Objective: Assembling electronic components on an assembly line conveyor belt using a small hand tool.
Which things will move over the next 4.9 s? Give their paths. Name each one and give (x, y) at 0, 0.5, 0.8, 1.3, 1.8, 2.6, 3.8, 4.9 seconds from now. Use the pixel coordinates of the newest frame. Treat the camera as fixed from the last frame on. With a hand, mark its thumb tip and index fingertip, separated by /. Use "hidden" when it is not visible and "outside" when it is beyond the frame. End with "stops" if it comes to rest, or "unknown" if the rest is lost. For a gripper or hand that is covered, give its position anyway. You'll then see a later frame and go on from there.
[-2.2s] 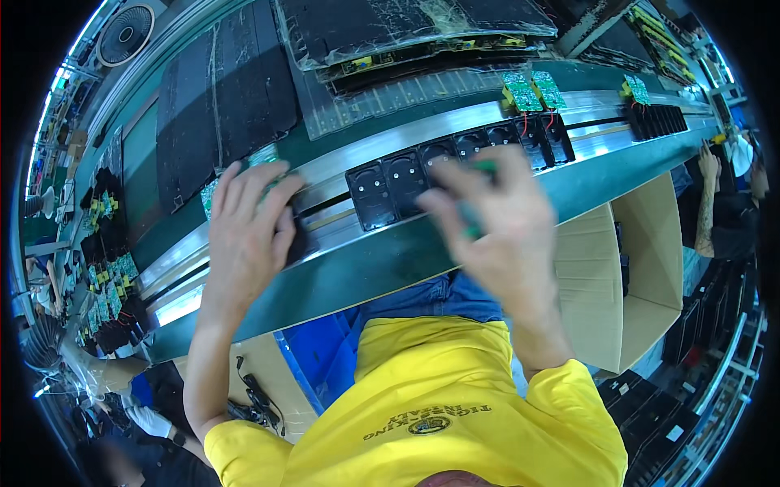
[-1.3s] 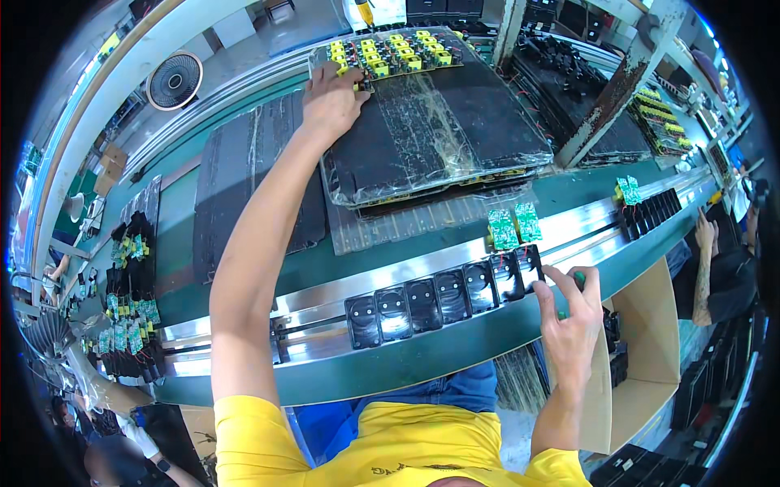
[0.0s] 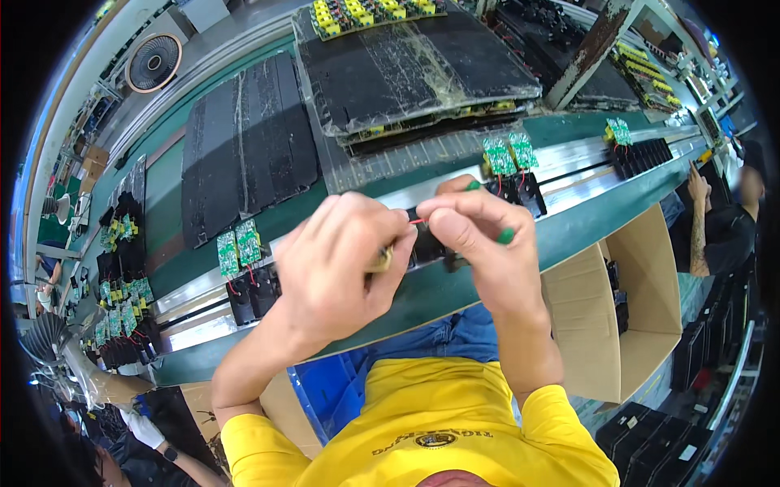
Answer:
green-handled pliers: (487, 219) (423, 271) (411, 275) (413, 273) (415, 273) (411, 223) (436, 262) (416, 270)
green circuit board with wires: (381, 258) (307, 250) (317, 241) (321, 241) (320, 240) (327, 247) (337, 250) (336, 230)
left hand: (400, 244)/(404, 219) (334, 257)/(333, 246) (337, 247)/(332, 244) (338, 247)/(334, 242) (337, 247)/(332, 244) (340, 252)/(340, 249) (345, 250)/(344, 249) (349, 239)/(349, 240)
right hand: (417, 242)/(416, 213) (391, 276)/(390, 259) (386, 275)/(385, 261) (387, 273)/(386, 261) (388, 273)/(387, 261) (369, 227)/(366, 198) (378, 240)/(365, 197) (393, 273)/(388, 260)

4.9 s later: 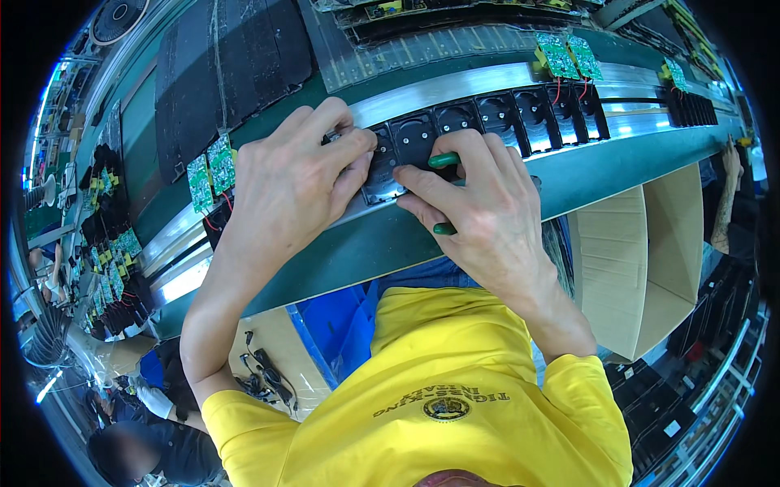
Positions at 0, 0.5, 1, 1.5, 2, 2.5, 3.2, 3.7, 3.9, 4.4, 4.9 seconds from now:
green-handled pliers: (445, 189) (444, 189) (455, 186) (392, 102) (378, 121) (419, 195) (614, 129) (641, 143) (645, 157) (575, 88) (571, 121)
green circuit board with wires: (334, 136) (332, 134) (339, 142) (348, 124) (358, 105) (369, 85) (236, 161) (229, 163) stops
green circuit board with wires: hidden hidden hidden hidden hidden hidden hidden outside outside (444, 62) (485, 104)
black plastic housing: (380, 164) (380, 164) (380, 164) (380, 164) (380, 164) (373, 168) (268, 215) (256, 227) stops
left hand: (354, 147)/(354, 149) (355, 147)/(350, 151) (361, 161)/(358, 160) (365, 161)/(364, 159) (363, 160)/(361, 156) (360, 99)/(387, 57) (253, 194)/(259, 173) outside outside (446, 99)/outside (490, 112)/(516, 11)
right hand: (414, 192)/(408, 175) (413, 194)/(407, 175) (364, 213)/(358, 135) (399, 31)/(354, 53) (369, 58)/(333, 50) (413, 203)/(402, 191) (588, 107)/(599, 102) (602, 131)/(609, 116) (604, 145)/(612, 122) (494, 108)/(493, 44) (517, 109)/(511, 96)

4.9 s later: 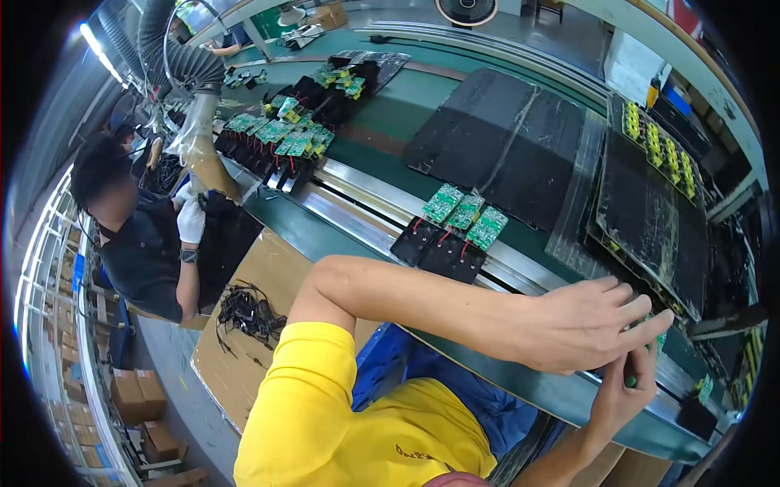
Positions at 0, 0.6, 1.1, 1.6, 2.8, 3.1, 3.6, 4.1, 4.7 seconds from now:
green-handled pliers: (631, 371) (638, 402) (639, 423) (563, 369) (558, 365) (557, 365) (618, 343) (593, 306) (603, 364)
green circuit board with wires: (615, 334) (608, 369) (614, 363) (540, 288) (538, 280) (540, 282) (531, 281) (531, 293) (539, 295)
left hand: (616, 339)/(659, 314) (606, 384)/(603, 377) (615, 384)/(614, 383) (551, 307)/(547, 303) (545, 301)/(542, 294) (546, 303)/(543, 296) (533, 297)/(541, 299) (536, 297)/(545, 299) (542, 302)/(549, 302)
right hand: (616, 347)/(618, 339) (632, 372)/(627, 383) (633, 394)/(635, 391) (545, 355)/(558, 342) (545, 349)/(554, 340) (543, 351)/(555, 339) (638, 320)/(629, 299) (631, 277)/(604, 267) (586, 337)/(603, 314)

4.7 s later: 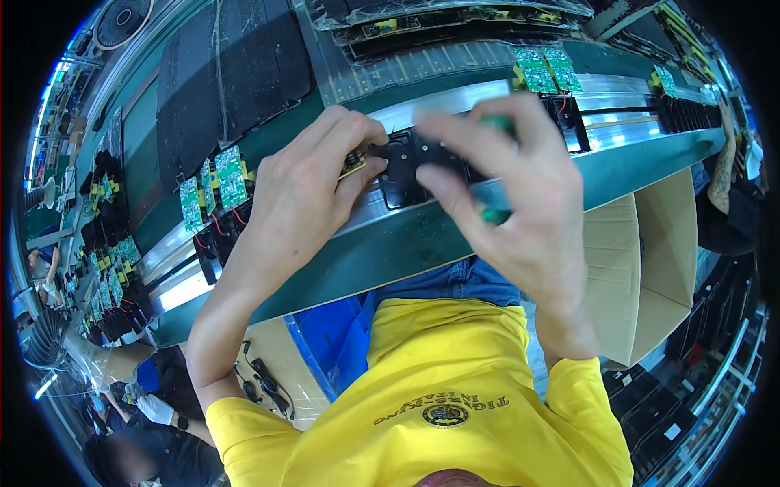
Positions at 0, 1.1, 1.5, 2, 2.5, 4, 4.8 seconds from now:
green-handled pliers: (494, 177) (457, 198) (459, 197) (459, 114) (408, 112) (592, 138) (623, 156)
green circuit board with wires: (351, 163) (367, 169) (380, 165) (376, 167) (381, 166) hidden (244, 161)
black plastic housing: (400, 170) (400, 170) (400, 170) (400, 170) (400, 170) (269, 223) (267, 218)
left hand: (365, 164)/(369, 157) (376, 157)/(380, 153) (386, 153)/(382, 153) (381, 160)/(379, 160) (386, 163)/(386, 159) (263, 142)/(268, 123) outside
right hand: (431, 166)/(416, 119) (431, 203)/(424, 185) (432, 200)/(425, 182) (486, 38)/(403, 43) (418, 47)/(376, 65) (568, 126)/(576, 113) (574, 157)/(583, 120)

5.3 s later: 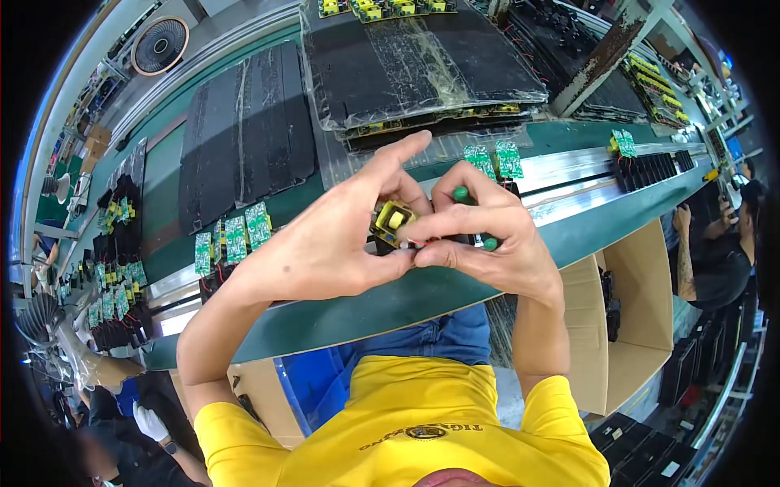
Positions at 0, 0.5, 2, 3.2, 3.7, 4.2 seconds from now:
green-handled pliers: (475, 219) (478, 229) (506, 253) (443, 266) hidden hidden
green circuit board with wires: (394, 223) (392, 241) (374, 260) (339, 223) stops
left hand: (395, 256)/(432, 157) (391, 262)/(410, 149) (408, 242)/(414, 240) (364, 229)/(357, 226) unknown
right hand: (417, 272)/(400, 231) (410, 258)/(409, 234) (421, 260)/(437, 225) (417, 265)/(415, 252) unknown

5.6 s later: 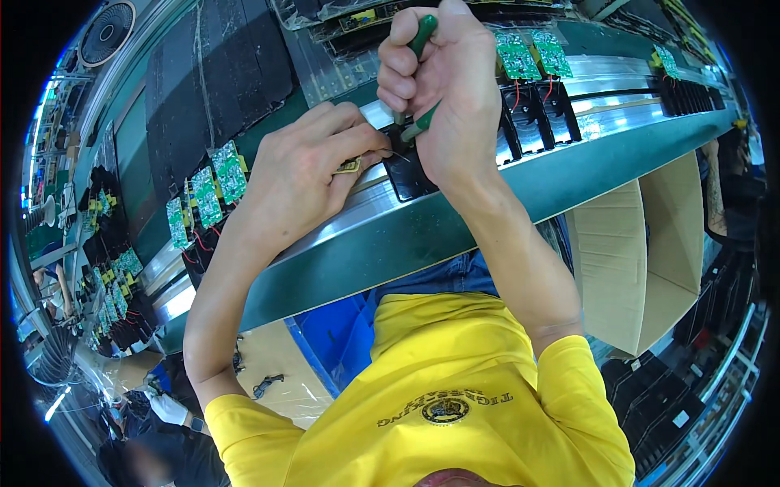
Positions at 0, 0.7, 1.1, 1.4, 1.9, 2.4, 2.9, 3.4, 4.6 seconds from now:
green-handled pliers: (418, 97) (483, 175) (477, 179) (476, 180) (476, 181) (486, 198) (436, 91) (419, 84) (506, 176)
green circuit board with wires: (349, 166) (353, 162) (361, 154) (369, 153) (369, 154) (385, 161) (392, 163) (395, 165) (373, 94)
left hand: (366, 157)/(373, 150) (379, 148)/(378, 144) (388, 143)/(386, 144) (390, 144)/(390, 144) (389, 146)/(389, 145) (393, 149)/(393, 149) (395, 151)/(393, 150) (395, 155)/(399, 143) (391, 135)/(410, 114)
right hand: (417, 10)/(378, 38) (449, 178)/(447, 160) (442, 184)/(440, 167) (441, 186)/(441, 168) (442, 186)/(443, 169) (427, 192)/(420, 147) (475, 13)/(400, 45) (436, 5)/(387, 36) (463, 178)/(455, 151)

